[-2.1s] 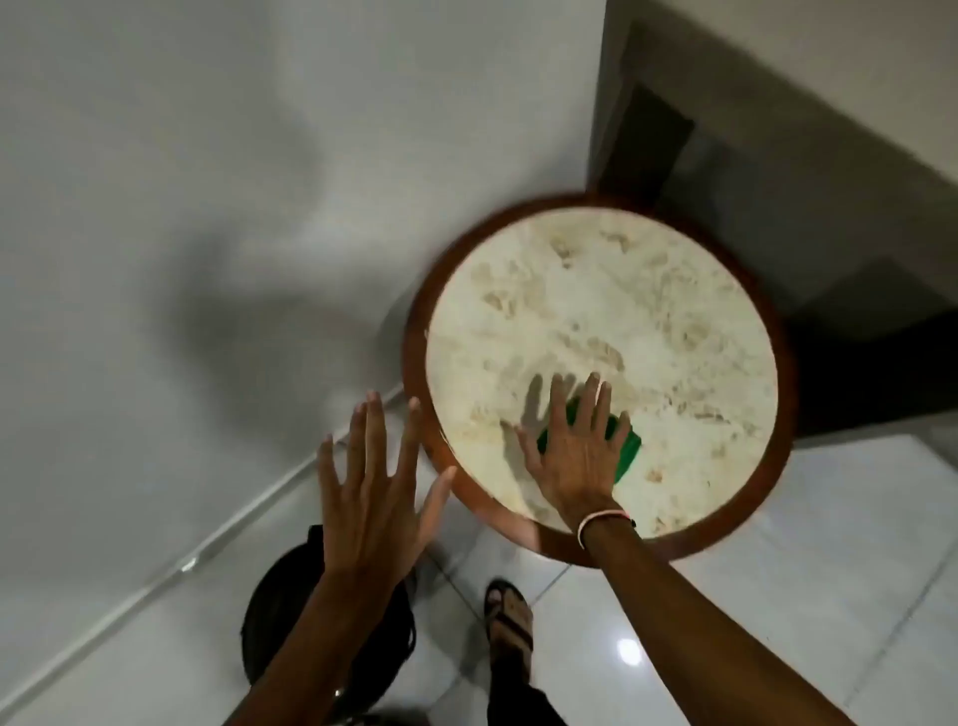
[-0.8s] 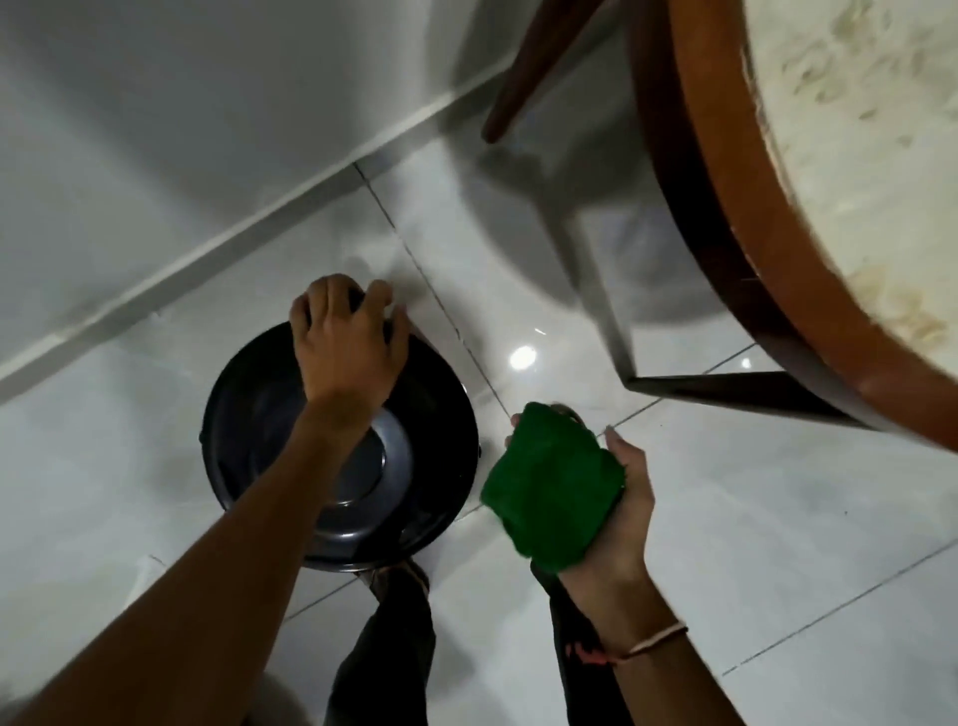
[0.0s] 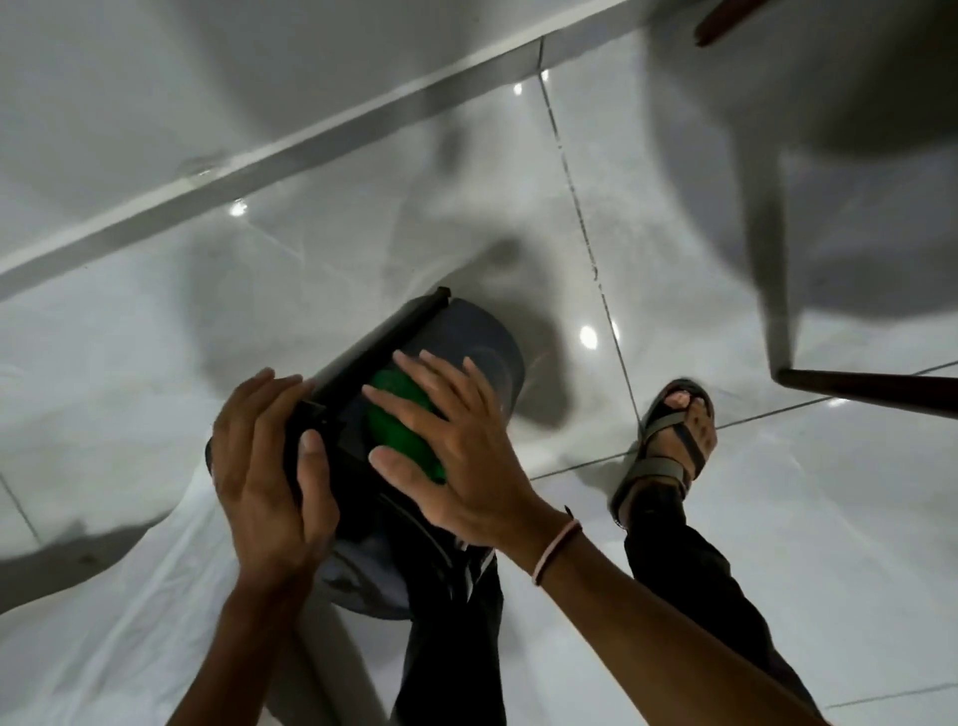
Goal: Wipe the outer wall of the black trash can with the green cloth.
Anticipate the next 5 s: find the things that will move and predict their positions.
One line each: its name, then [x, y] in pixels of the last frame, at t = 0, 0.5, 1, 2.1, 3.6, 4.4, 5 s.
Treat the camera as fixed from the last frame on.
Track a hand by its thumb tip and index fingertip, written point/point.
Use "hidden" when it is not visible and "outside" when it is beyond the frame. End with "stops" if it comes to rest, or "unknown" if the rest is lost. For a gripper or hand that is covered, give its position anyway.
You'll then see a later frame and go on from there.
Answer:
green cloth: [404, 425] [360, 445] [370, 414] [411, 386] hidden [452, 336] [472, 429]
black trash can: [382, 457] [371, 462] [374, 457] hidden hidden [384, 463] [396, 486]
left hand: [299, 429]/[298, 393] [234, 462]/[245, 438] [274, 443]/[254, 373] unknown
right hand: [372, 449]/[371, 389] [337, 490]/[326, 415] [358, 452]/[344, 383] [402, 394]/[408, 349] unknown

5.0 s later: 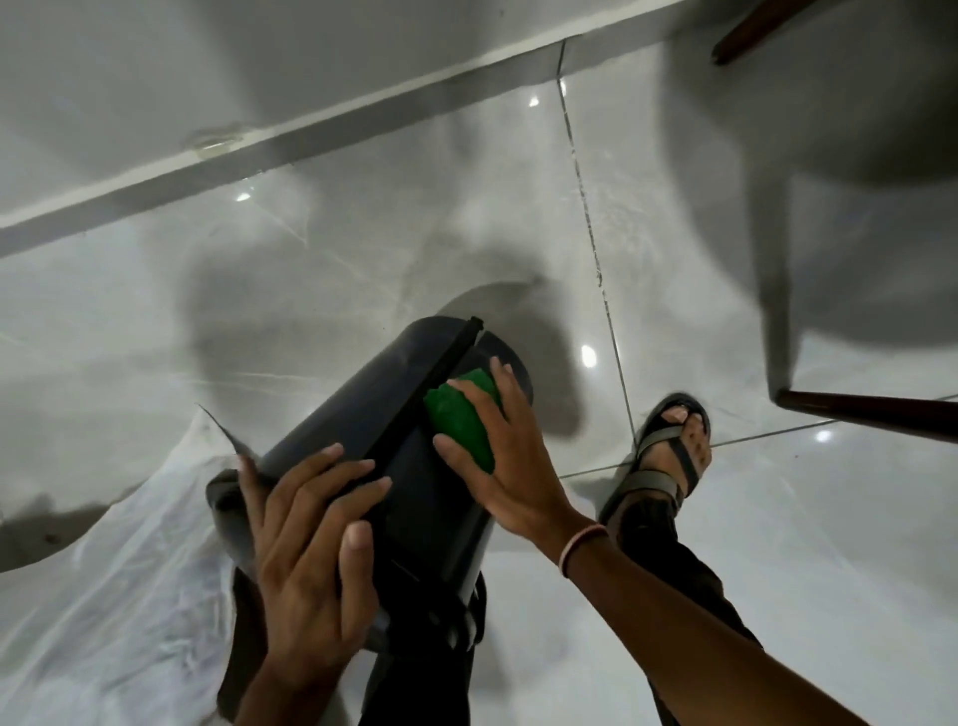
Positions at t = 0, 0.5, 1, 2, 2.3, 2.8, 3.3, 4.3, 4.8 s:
green cloth: [465, 418] [529, 415] [431, 487] [414, 509] [445, 417] [491, 472] [515, 490] [481, 495] [450, 481]
black trash can: [382, 472] [378, 503] [366, 514] [367, 520] [375, 533] [374, 538] [387, 568] [398, 584] [402, 572]
left hand: [346, 495]/[380, 486] [410, 573]/[310, 504] [308, 584]/[231, 525] [291, 589]/[224, 535] [338, 598]/[288, 529] [286, 563]/[237, 512] [372, 639]/[323, 573] [436, 670]/[382, 596] [383, 655]/[332, 584]
right hand: [437, 436]/[453, 377] [518, 411]/[519, 371] [422, 502]/[415, 450] [398, 527]/[399, 468] [422, 417]/[437, 385] [470, 463]/[481, 420] [498, 489]/[504, 449] [476, 502]/[457, 457] [441, 508]/[423, 449]

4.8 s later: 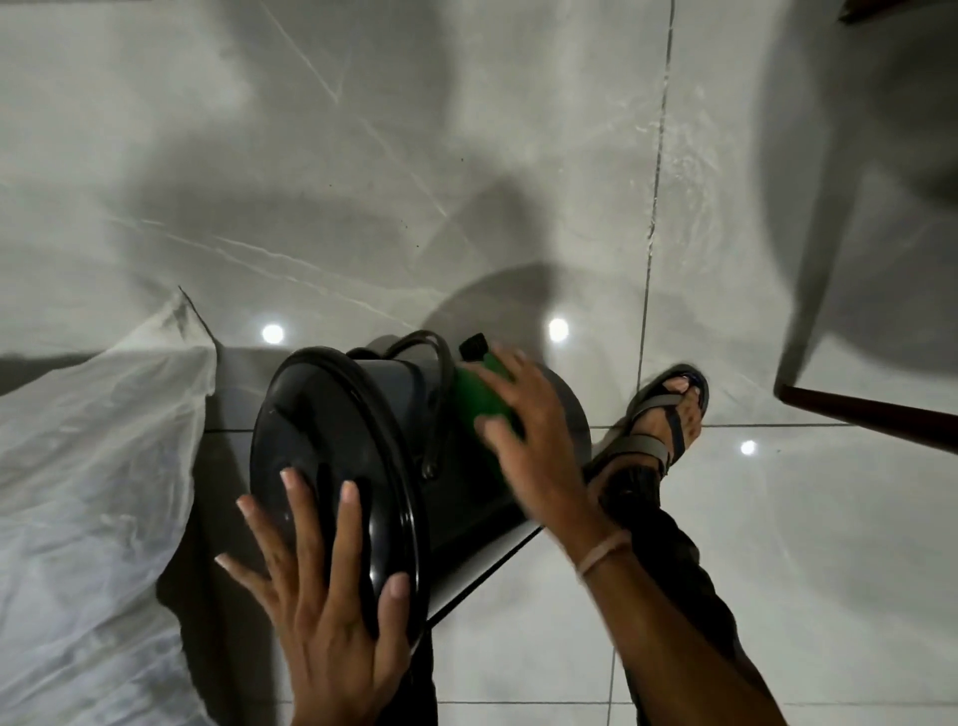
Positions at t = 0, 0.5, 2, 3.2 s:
green cloth: [485, 394] [488, 374] [668, 326] hidden
black trash can: [407, 482] [410, 481] [448, 395] outside
left hand: [395, 560]/[345, 476] [372, 551]/[327, 470] [475, 292]/[481, 304] outside
right hand: [471, 421]/[460, 355] [477, 381]/[472, 351] [693, 311]/[658, 312] unknown

